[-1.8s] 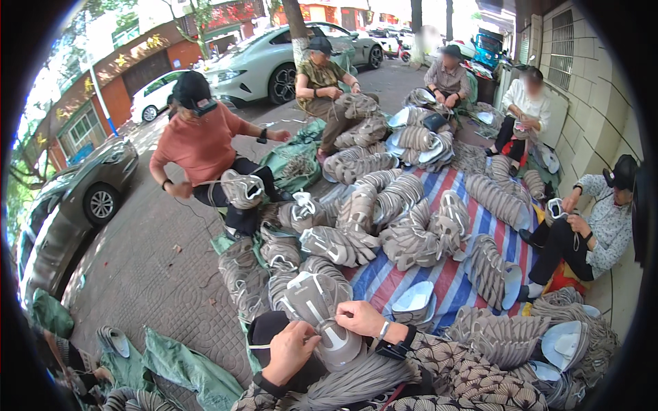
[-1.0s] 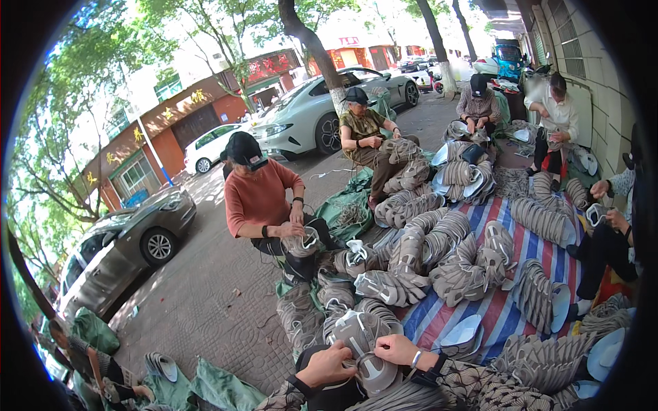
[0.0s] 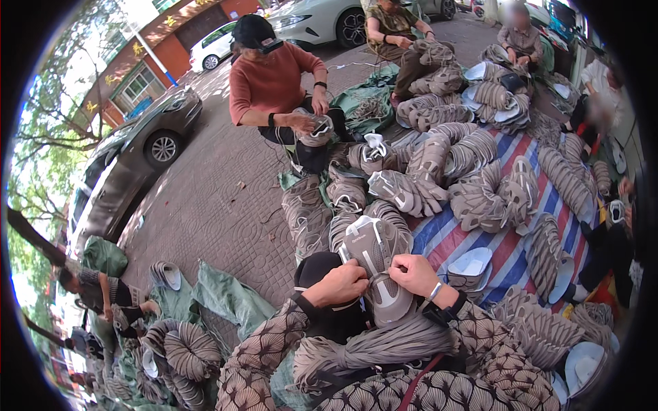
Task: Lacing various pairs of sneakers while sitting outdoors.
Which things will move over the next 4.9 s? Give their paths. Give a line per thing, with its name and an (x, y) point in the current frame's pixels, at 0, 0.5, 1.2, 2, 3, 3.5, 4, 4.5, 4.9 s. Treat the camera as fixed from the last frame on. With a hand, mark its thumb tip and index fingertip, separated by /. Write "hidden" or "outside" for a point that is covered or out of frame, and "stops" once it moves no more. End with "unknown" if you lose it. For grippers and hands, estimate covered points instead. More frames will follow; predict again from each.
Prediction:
grey Reebok sneaker upper: (379, 269) (366, 273) (368, 267) (373, 267) (372, 274) (377, 271) (383, 264) (371, 267) (375, 267)
flat grey shoelace: (377, 276) (361, 279) (358, 275) (355, 278) (365, 288) (373, 283) (376, 281) (361, 279) (355, 274)
left hand: (366, 284)/(362, 282) (355, 283)/(351, 291) (349, 280)/(350, 285) (338, 263)/(340, 269) (333, 257)/(337, 263) (341, 245)/(347, 249) (344, 245)/(349, 250) (339, 255)/(344, 259) (302, 213)/(310, 214)
right hand: (390, 272)/(396, 274) (374, 274)/(378, 274) (370, 272)/(375, 274) (371, 273)/(378, 275) (404, 276)/(387, 258) (416, 269)/(405, 250) (408, 260)/(417, 256) (379, 245)/(382, 245) (366, 108)/(364, 118)

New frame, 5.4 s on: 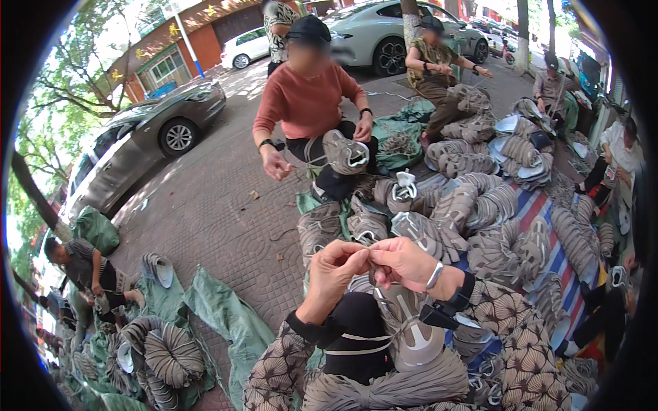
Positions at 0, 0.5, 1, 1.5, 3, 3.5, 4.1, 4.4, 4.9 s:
flat grey shoelace: (387, 319) (392, 330) (398, 332) (398, 321) (411, 324) (410, 323) (408, 325) (410, 324) (414, 295)
left hand: (363, 253)/(364, 252) (361, 266)/(361, 262) (347, 245)/(354, 237) (371, 183)/(392, 186) (398, 329)/(390, 326) (397, 327)/(389, 322) (390, 342)/(386, 339) (403, 340)/(393, 334) (423, 322)/(429, 315)
right hand: (370, 253)/(363, 262) (372, 260)/(365, 271) (380, 181)/(375, 183) unknown

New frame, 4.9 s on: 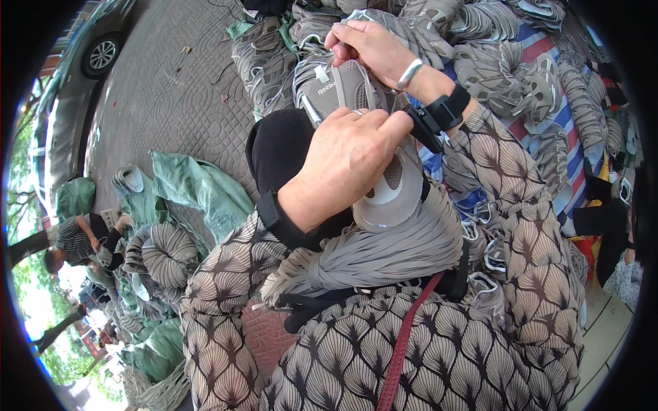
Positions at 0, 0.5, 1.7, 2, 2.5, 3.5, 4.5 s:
flat grey shoelace: (370, 103) (375, 139) (319, 93) (307, 99) (363, 135) (369, 136) (375, 141)
left hand: (388, 147)/(397, 135) (375, 189)/(385, 156) (288, 62)/(323, 90) (232, 41)/(277, 49) (117, 182)/(126, 168) (314, 133)/(310, 129) (350, 155)/(339, 157)
right hand: (334, 31)/(326, 48) (334, 16)/(328, 36) outside (318, 96)/(333, 117) unknown

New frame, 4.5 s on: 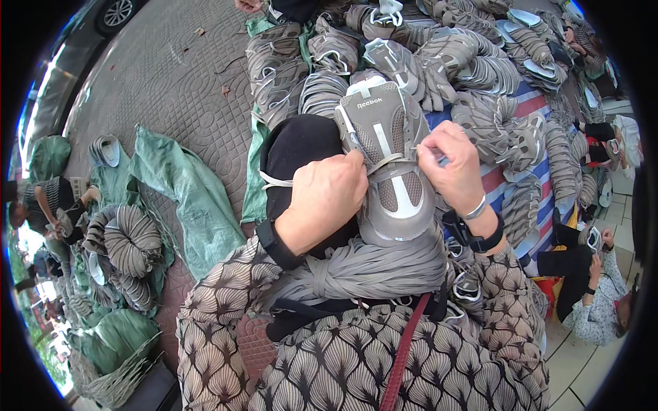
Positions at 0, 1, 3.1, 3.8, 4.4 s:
flat grey shoelace: (389, 164) (385, 166) (393, 158) (387, 178) (386, 158)
right hand: (421, 153)/(426, 154) (421, 165)/(417, 150) (366, 4)/(361, 19) (363, 99)/(362, 113) (357, 91)/(358, 104)

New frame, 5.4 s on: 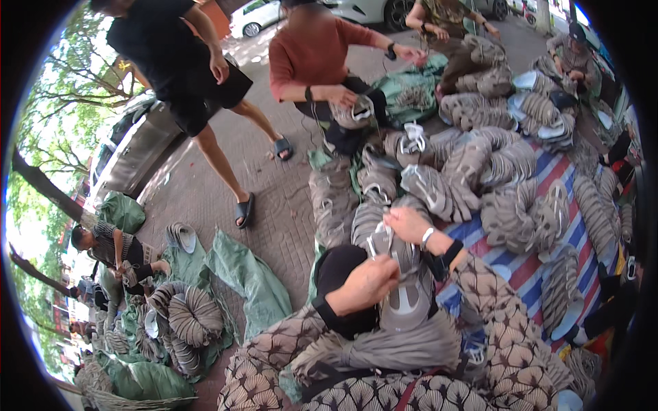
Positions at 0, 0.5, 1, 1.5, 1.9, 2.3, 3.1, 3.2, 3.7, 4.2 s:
flat grey shoelace: (401, 271) (403, 271) (405, 266) (405, 251) (403, 251) (396, 236) (393, 266) stops
left hand: (395, 282)/(394, 276) (390, 274)/(391, 270) (393, 260)/(389, 258) (393, 269)/(402, 262) (409, 269)/(417, 259) (411, 298)/(425, 289) (387, 280)/(384, 272) (390, 283)/(387, 277) (380, 274)/(375, 273) (384, 268)/(378, 267)
right hand: (384, 218)/(388, 223) (379, 209)/(384, 215) (377, 200)/(380, 211) (407, 130)/(403, 149) (415, 131)/(405, 148) (396, 133)/(392, 152) (366, 132)/(368, 148) (370, 132)/(370, 149) (382, 143)/(377, 159) (390, 145)/(383, 163)

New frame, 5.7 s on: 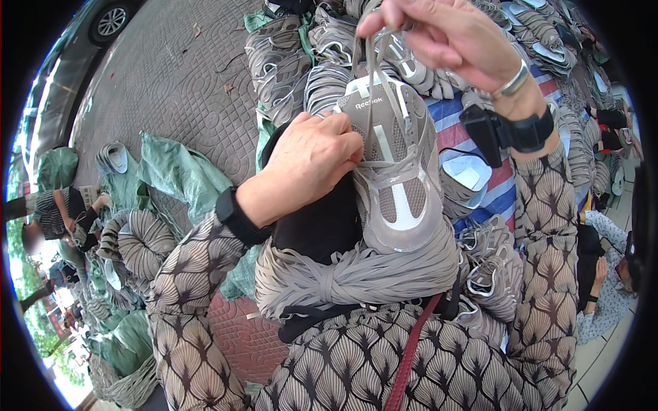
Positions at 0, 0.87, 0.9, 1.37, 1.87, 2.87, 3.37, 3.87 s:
flat grey shoelace: (382, 159) (368, 137) (369, 136) (382, 152) (376, 156) (396, 163) stops
left hand: (348, 166)/(349, 158) (275, 50)/(318, 92) (276, 55)/(314, 96) (175, 43)/(217, 27) (127, 247)/(130, 239) (355, 171)/(348, 176) (354, 170)/(348, 169) (368, 167)/(357, 171)
right hand: outside/(419, 22) (415, 73)/(417, 95) (412, 94)/(412, 114) (522, 8)/(528, 61) (622, 136)/(619, 131) (443, 149)/(441, 155) (435, 150)/(446, 154) (435, 153)/(441, 152)

